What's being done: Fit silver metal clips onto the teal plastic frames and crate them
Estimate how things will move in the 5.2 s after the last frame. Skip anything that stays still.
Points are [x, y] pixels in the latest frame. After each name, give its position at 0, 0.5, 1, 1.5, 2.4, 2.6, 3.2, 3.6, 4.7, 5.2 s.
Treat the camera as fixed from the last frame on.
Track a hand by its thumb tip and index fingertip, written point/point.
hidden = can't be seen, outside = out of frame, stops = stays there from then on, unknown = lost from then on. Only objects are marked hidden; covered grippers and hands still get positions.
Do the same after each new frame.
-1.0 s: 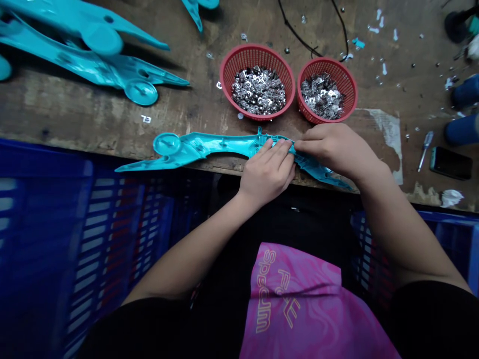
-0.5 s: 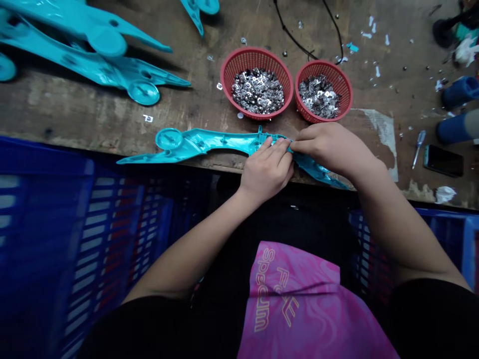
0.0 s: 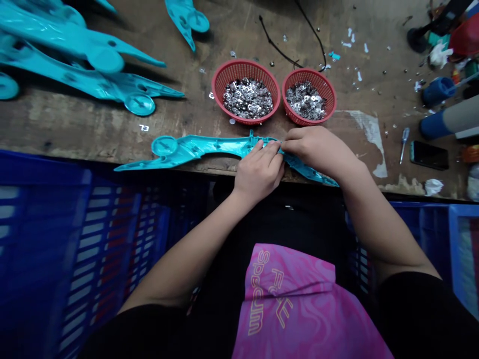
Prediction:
teal plastic frame: [238, 147] [240, 146] [241, 147] [252, 147] [261, 146] stops
small clear-handled screwdriver: [404, 144] [404, 144] [404, 144] [404, 144] [388, 133] [354, 129] [325, 139] [316, 149] [340, 110] [320, 120]
left hand: [281, 162]/[285, 156] [280, 163]/[283, 158] [282, 163]/[284, 158] [288, 167]/[298, 151] [291, 156]/[294, 147] [290, 155]/[293, 145] [291, 156]/[296, 144] [290, 156]/[298, 141] [289, 153]/[299, 139] [290, 152]/[292, 147]
right hand: [289, 147]/[280, 150] [287, 149]/[283, 153] [287, 148]/[278, 149] [371, 146]/[370, 134] [358, 138]/[377, 106] [327, 135]/[327, 126] [315, 143]/[317, 135] [318, 152]/[313, 149] [319, 134]/[320, 130] [308, 134]/[307, 132]

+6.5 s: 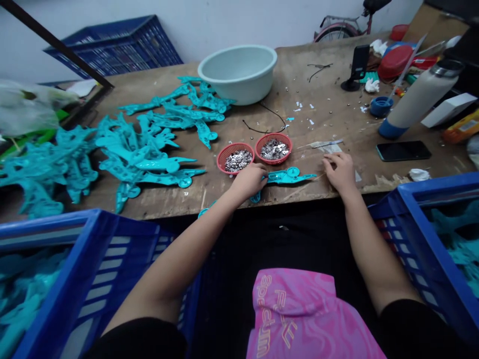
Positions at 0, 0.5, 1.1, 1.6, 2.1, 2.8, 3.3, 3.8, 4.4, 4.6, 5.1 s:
teal plastic frame: [258, 183] [256, 185] [258, 188] [266, 193] [341, 97] [339, 107] stops
teal plastic frame: [146, 177] [146, 177] [146, 177] [146, 177] [146, 177] [159, 191] outside [255, 201] [263, 184] [257, 182] [260, 183]
left hand: [266, 179]/[269, 181] [264, 177]/[265, 179] [261, 168]/[262, 171] [214, 166]/[225, 155] [185, 172]/[167, 166] [183, 204]/[192, 184] outside [191, 211]/[203, 196] [222, 208]/[228, 199] [220, 199]/[225, 190] [245, 159]/[247, 162]
right hand: [324, 160]/[322, 157] [309, 174]/[310, 170] [307, 182]/[305, 170] [292, 186]/[280, 173] [342, 116]/[355, 105] [318, 166]/[319, 166] [294, 184]/[291, 180] [283, 198]/[264, 179] [270, 152]/[270, 154] [271, 152]/[271, 154] [278, 162]/[279, 160]

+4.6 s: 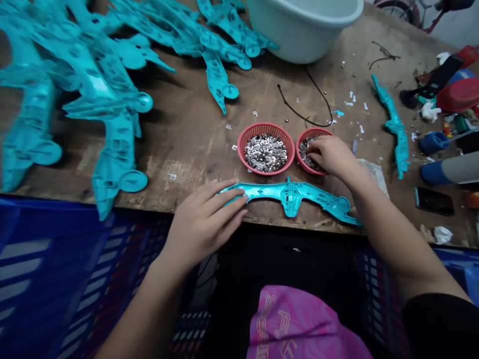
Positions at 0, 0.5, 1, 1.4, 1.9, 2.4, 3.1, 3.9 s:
teal plastic frame: [290, 194] [291, 195] [291, 194] [284, 192] [290, 195] [282, 195] [277, 193] [272, 191]
silver metal clip: hidden [331, 180] [329, 195] [325, 195] [322, 191] [316, 195] hidden hidden
silver metal clip: hidden hidden [307, 164] [313, 190] [318, 190] hidden hidden hidden
left hand: [241, 213]/[254, 203] [275, 151]/[273, 153] [303, 175]/[305, 175] [311, 196]/[318, 186] [316, 196]/[324, 171] [306, 210]/[315, 200] stops
right hand: [309, 154]/[307, 155] [332, 181]/[330, 178] [331, 198]/[324, 196] [328, 198]/[322, 197] [324, 192]/[318, 189] [322, 197]/[315, 201] [322, 198]/[312, 202] [316, 195]/[312, 200]

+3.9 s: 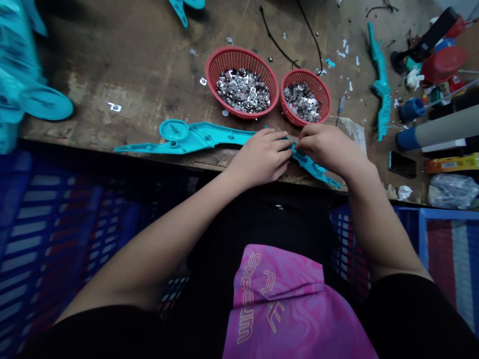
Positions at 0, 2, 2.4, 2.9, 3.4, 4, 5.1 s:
teal plastic frame: [251, 140] [254, 142] [264, 143] [266, 144] [262, 144] [261, 144] [257, 144]
small clear-handled screwdriver: [341, 109] [341, 109] [341, 109] [341, 109] [348, 103] [312, 149] [330, 133]
left hand: [287, 162]/[297, 156] [287, 164]/[300, 156] [285, 167]/[299, 160] [287, 169]/[297, 166] [288, 163]/[302, 154] [289, 160]/[300, 140] [288, 159]/[302, 131]

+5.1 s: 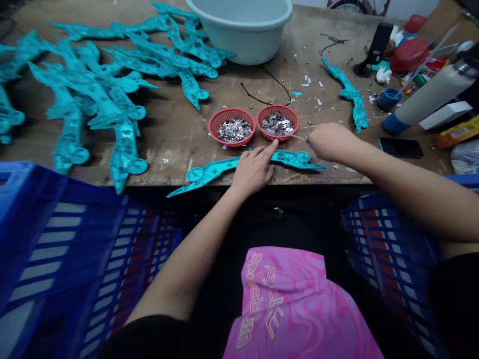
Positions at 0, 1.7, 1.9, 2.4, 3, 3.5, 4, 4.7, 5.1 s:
teal plastic frame: [247, 162] [260, 92] [358, 62] [351, 87] stops
teal plastic frame: [112, 110] [112, 110] [112, 110] [100, 106] [139, 50] [257, 159] [250, 153] [253, 160] [253, 160]
left hand: [272, 166]/[276, 143] [259, 148]/[276, 128] [213, 128]/[216, 105] [149, 129]/[119, 118] [148, 14]/[112, 30] [258, 190]/[248, 176] [260, 164]/[260, 158] [232, 122]/[241, 122] [261, 115]/[269, 107]
right hand: [307, 146]/[309, 149] [305, 118]/[299, 82] [357, 91]/[369, 75] [352, 106]/[363, 99] [248, 154]/[228, 92] [296, 155]/[299, 155] [276, 122]/[277, 126] [275, 121]/[274, 123] [267, 112]/[265, 115]

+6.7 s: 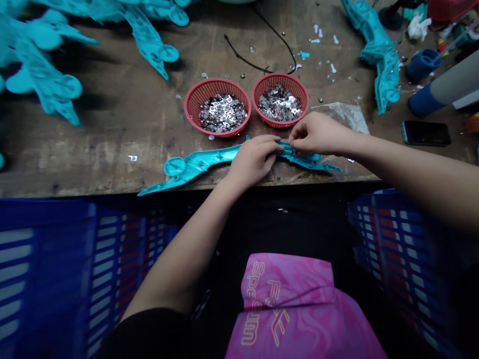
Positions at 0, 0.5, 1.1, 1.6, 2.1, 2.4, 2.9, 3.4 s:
small clear-handled screwdriver: hidden hidden hidden hidden hidden [299, 127] [289, 142] hidden
silver metal clip: [290, 145] [282, 134] hidden hidden hidden hidden hidden hidden
left hand: [274, 154]/[284, 151] [279, 141]/[279, 135] [280, 164]/[283, 155] [276, 164]/[282, 160] [277, 163]/[282, 156] [276, 162]/[279, 151] [280, 163]/[283, 143] [277, 162]/[284, 137]
right hand: [288, 148]/[291, 149] [284, 142]/[277, 137] [287, 140]/[281, 144] [285, 147]/[279, 152] [315, 128]/[311, 131] [305, 137]/[300, 136] [300, 146]/[297, 148] unknown

